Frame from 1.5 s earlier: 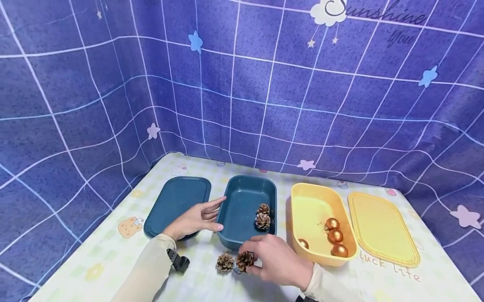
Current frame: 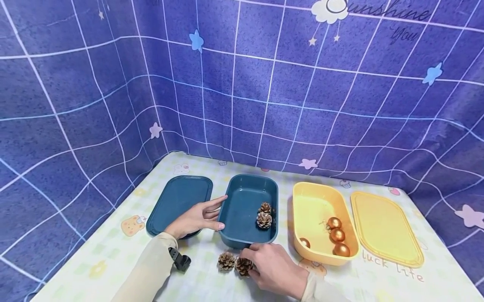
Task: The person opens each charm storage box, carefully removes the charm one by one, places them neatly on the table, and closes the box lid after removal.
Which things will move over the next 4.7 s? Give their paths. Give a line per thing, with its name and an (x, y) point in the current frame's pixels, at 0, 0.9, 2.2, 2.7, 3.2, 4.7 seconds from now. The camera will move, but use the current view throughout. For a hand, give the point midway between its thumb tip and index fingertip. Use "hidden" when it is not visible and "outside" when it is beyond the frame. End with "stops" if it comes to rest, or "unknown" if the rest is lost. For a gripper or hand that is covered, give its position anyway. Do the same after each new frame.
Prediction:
right hand: (240, 266) (239, 266) (242, 192) (249, 210) (255, 219) (251, 222)

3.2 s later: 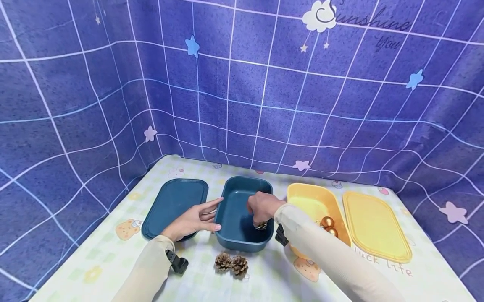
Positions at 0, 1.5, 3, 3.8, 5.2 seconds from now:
white-tipped pine cone: (260, 223) (256, 220) (263, 252) (259, 267) (257, 267)
right hand: (250, 220) (247, 222) (255, 255) (253, 271) (249, 253)

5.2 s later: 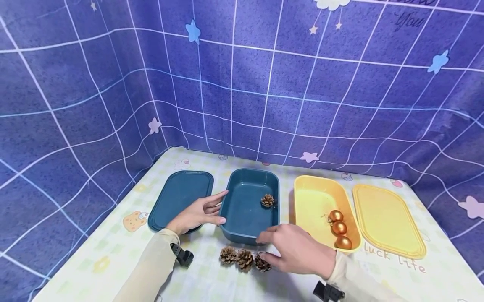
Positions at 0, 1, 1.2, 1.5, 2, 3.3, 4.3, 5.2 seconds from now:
small brown pine cone: (268, 201) (268, 201) (268, 201) (268, 201) (266, 203) (262, 204) (283, 234) (282, 262)
right hand: (254, 250) (248, 185) (251, 194) (259, 200) (261, 203) (256, 208) (279, 234) (277, 264)

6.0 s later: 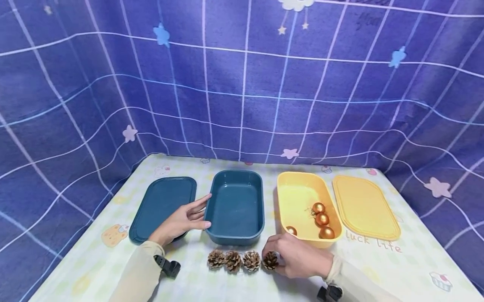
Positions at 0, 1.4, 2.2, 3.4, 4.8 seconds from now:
right hand: (265, 263) (266, 254) (279, 234) (291, 223) (292, 227)

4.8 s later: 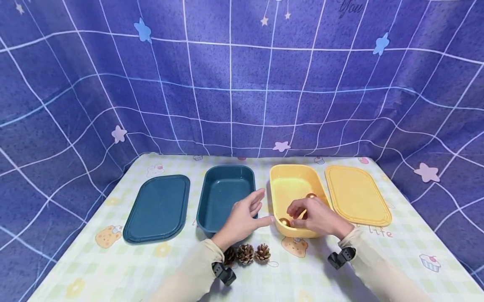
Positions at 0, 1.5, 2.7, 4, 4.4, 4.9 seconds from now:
shiny copper ball ornament: (284, 223) (288, 217) (287, 218) (296, 218) (297, 224) (299, 240)
left hand: (264, 202) (280, 213) (279, 213) (277, 211) (276, 210) unknown
right hand: (285, 220) (280, 221) (281, 219) (291, 220) (293, 226) (293, 242)

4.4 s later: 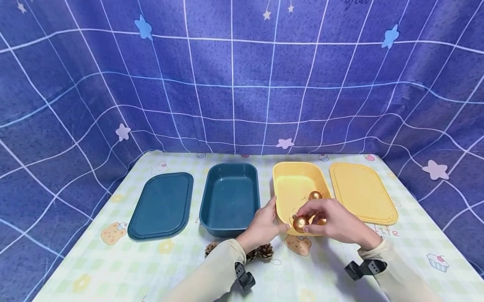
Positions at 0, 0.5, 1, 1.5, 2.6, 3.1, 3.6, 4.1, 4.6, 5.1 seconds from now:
shiny copper ball ornament: (300, 223) (301, 239) (295, 251) (289, 254) stops
right hand: (296, 224) (296, 241) (290, 252) (283, 256) (279, 252) (280, 252) (283, 250) (294, 230) (307, 214) (310, 215)

